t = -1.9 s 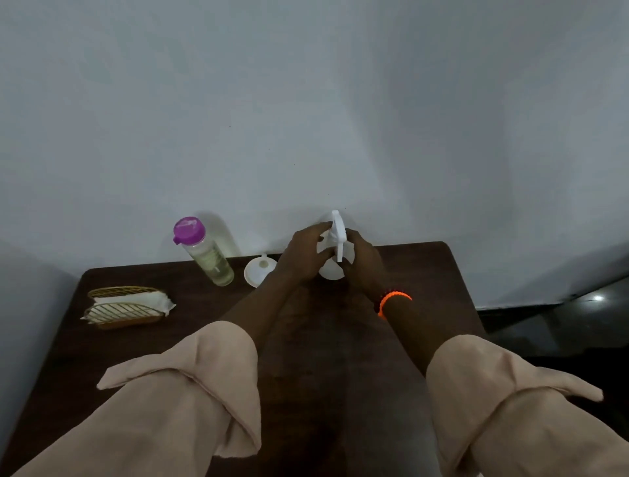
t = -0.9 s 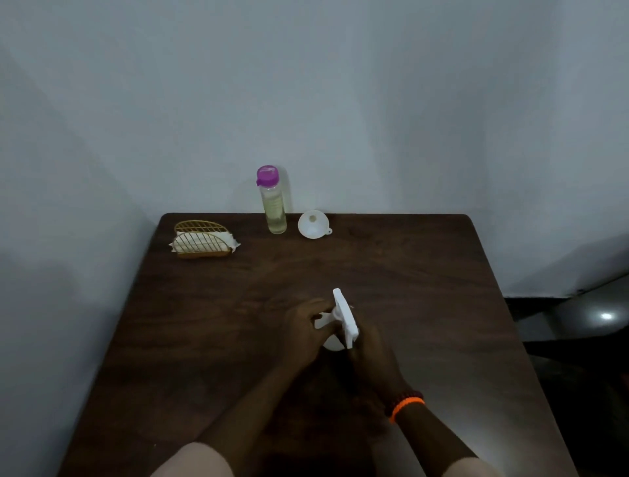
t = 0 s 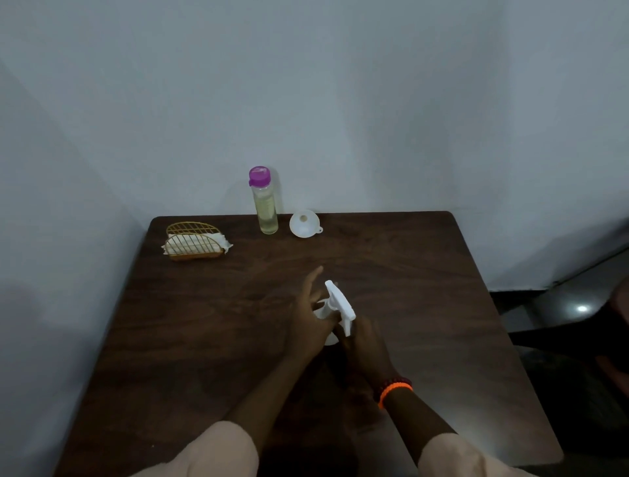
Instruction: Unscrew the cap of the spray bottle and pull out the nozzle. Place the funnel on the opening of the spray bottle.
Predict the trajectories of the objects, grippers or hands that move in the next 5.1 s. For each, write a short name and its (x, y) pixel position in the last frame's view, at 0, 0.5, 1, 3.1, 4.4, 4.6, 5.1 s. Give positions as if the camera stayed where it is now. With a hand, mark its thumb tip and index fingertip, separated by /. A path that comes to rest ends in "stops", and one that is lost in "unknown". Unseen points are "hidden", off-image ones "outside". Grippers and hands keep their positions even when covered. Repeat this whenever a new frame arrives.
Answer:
white trigger spray nozzle with tube: (339, 303) (341, 302) (342, 281) (240, 327) (208, 352) (208, 350) (205, 355)
left hand: (343, 306)/(322, 271) (344, 322)/(320, 316) (335, 284)/(326, 255) (228, 314)/(243, 338) (221, 346)/(222, 356) (221, 346)/(223, 356) (261, 347)/(267, 362)
right hand: (333, 322)/(334, 315) (332, 319)/(338, 307) (329, 321)/(336, 315) (328, 323)/(330, 309) (324, 323)/(331, 306) (324, 322)/(334, 307) (321, 327)/(334, 301)

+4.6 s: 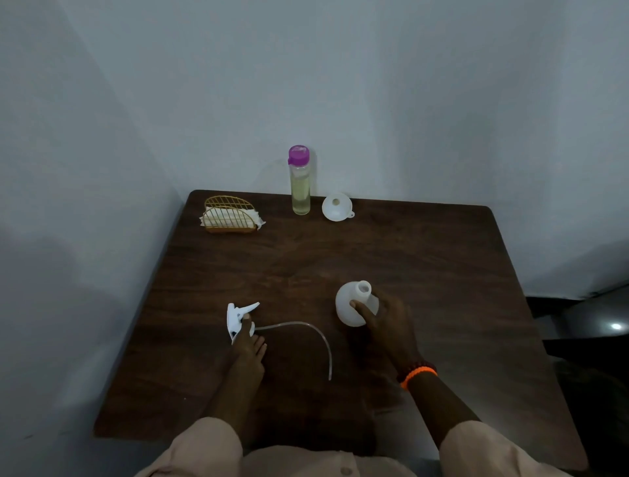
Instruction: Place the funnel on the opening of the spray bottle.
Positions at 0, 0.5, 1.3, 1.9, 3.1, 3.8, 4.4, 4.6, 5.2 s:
translucent white spray bottle body: (356, 304) (354, 304) (351, 316) stops
white plastic funnel: (337, 208) (337, 208) (337, 208) (352, 206) (370, 272) (368, 280) stops
left hand: (252, 315)/(251, 325) (290, 320)/(293, 335) (327, 217)/(323, 211) (335, 200)/(336, 196) (344, 272)/(349, 264) (347, 275)/(350, 273) (346, 279)/(348, 278) (344, 279)/(348, 280) (315, 215)/(306, 207)
right hand: (353, 303)/(362, 289) (350, 307)/(364, 283) (372, 230)/(370, 228) (368, 203)/(366, 198) (400, 267)/(394, 260) (394, 276)/(387, 271) (394, 276)/(386, 276) (395, 273)/(386, 276) (384, 193)/(376, 210)

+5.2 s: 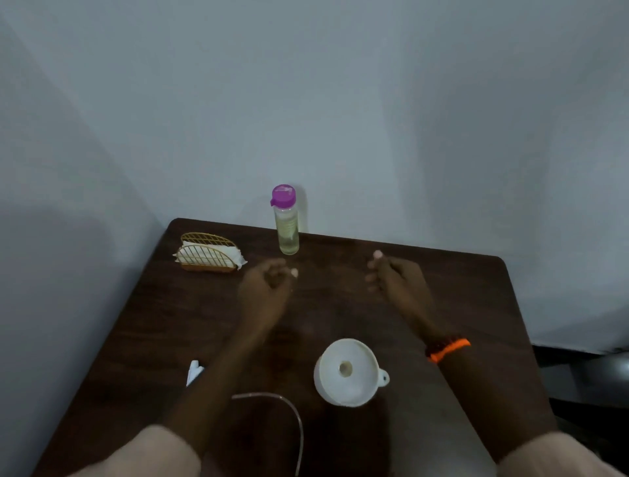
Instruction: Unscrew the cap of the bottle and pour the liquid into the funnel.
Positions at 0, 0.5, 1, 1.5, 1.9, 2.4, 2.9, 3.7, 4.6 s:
tall clear bottle: (287, 229) (288, 233) (299, 251) (315, 283) (335, 289) (332, 287) (322, 289) (392, 272) (436, 352)
purple bottle cap: (283, 196) (284, 198) (303, 208) (310, 229) (337, 241) (334, 240) (300, 227) (282, 348) hidden
left hand: (293, 274)/(285, 261) (295, 213)/(280, 186) (314, 226)/(304, 187) (342, 239)/(303, 201) (325, 255)/(308, 210) (324, 262)/(307, 209) (321, 243)/(295, 189) (289, 363)/(280, 331) (323, 361)/(323, 371)
right hand: (377, 253)/(367, 270) (289, 234)/(296, 208) (291, 249)/(294, 217) (300, 274)/(312, 255) (314, 285)/(330, 253) (309, 286)/(324, 253) (298, 299)/(317, 275) (373, 284)/(390, 261) (417, 373)/(429, 334)

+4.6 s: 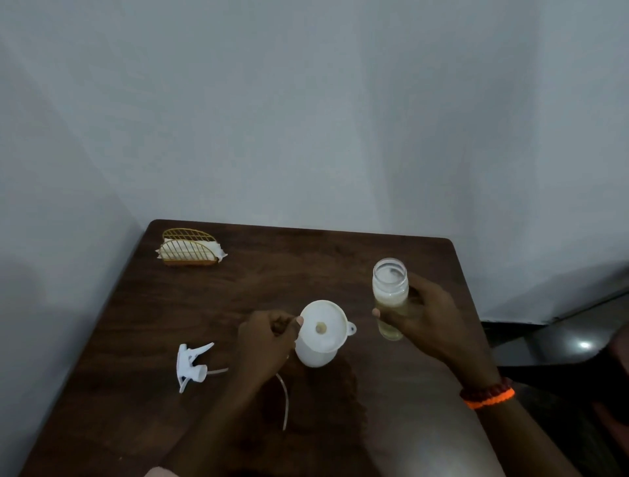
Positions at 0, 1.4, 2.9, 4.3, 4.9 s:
tall clear bottle: (390, 300) (389, 297) (390, 294) (395, 284) (396, 283)
right hand: (375, 313)/(383, 284) (378, 314)/(368, 277) (381, 312)/(368, 275) (389, 304)/(374, 273) (391, 300)/(374, 270)

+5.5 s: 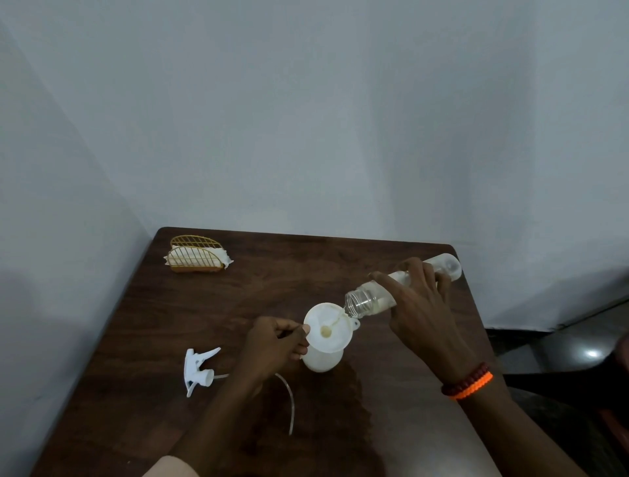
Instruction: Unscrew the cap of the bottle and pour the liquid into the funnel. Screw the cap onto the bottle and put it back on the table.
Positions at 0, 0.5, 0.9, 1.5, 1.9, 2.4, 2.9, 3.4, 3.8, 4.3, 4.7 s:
tall clear bottle: (401, 287) (403, 286) (403, 285) (404, 283) (405, 283) (382, 302) (383, 299) (393, 299) (391, 308) (392, 297) (391, 294)
purple bottle cap: hidden hidden hidden hidden hidden hidden hidden (269, 331) (288, 299) (323, 244) (389, 261)
left hand: (308, 326)/(311, 333) (309, 326)/(311, 334) (308, 326)/(311, 333) (308, 327)/(311, 335) (310, 328)/(311, 336) (310, 327)/(311, 335) (302, 317)/(306, 335) (281, 354)/(271, 322) (277, 339)/(281, 329) (336, 249)/(324, 229) (404, 276)/(397, 241)
right hand: (393, 305)/(380, 276) (395, 305)/(380, 275) (393, 303)/(380, 273) (395, 302)/(380, 271) (392, 303)/(381, 272) (372, 313)/(369, 280) (368, 319)/(377, 283) (374, 310)/(387, 284) (374, 319)/(386, 292) (374, 308)/(386, 280) (371, 298)/(384, 272)

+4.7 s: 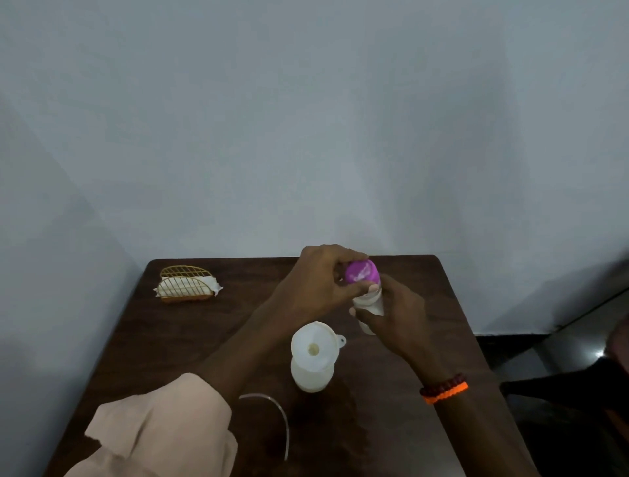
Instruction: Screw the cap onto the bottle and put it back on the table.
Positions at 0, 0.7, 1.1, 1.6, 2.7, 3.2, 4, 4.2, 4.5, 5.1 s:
tall clear bottle: (370, 305) (370, 302) (367, 305) (366, 311) (364, 306) (350, 301) (252, 238) (247, 244) (245, 243) (242, 241)
purple bottle cap: (361, 273) (355, 269) (359, 265) (354, 269) (351, 265) (343, 258) (247, 210) (246, 219) (244, 219) (238, 216)
left hand: (375, 285)/(367, 254) (373, 276)/(357, 255) (372, 276)/(364, 241) (377, 289)/(374, 241) (369, 277)/(343, 233) (356, 274)/(344, 235) (249, 221)/(241, 198) (248, 229)/(241, 209) (246, 229)/(239, 210) (239, 224)/(231, 207)
right hand: (351, 311)/(361, 284) (350, 307)/(362, 281) (346, 306)/(358, 284) (344, 307)/(354, 285) (342, 304)/(351, 279) (333, 300)/(339, 271) (249, 239)/(257, 224) (246, 243)/(255, 233) (245, 243)/(254, 235) (310, 264)/(317, 263)

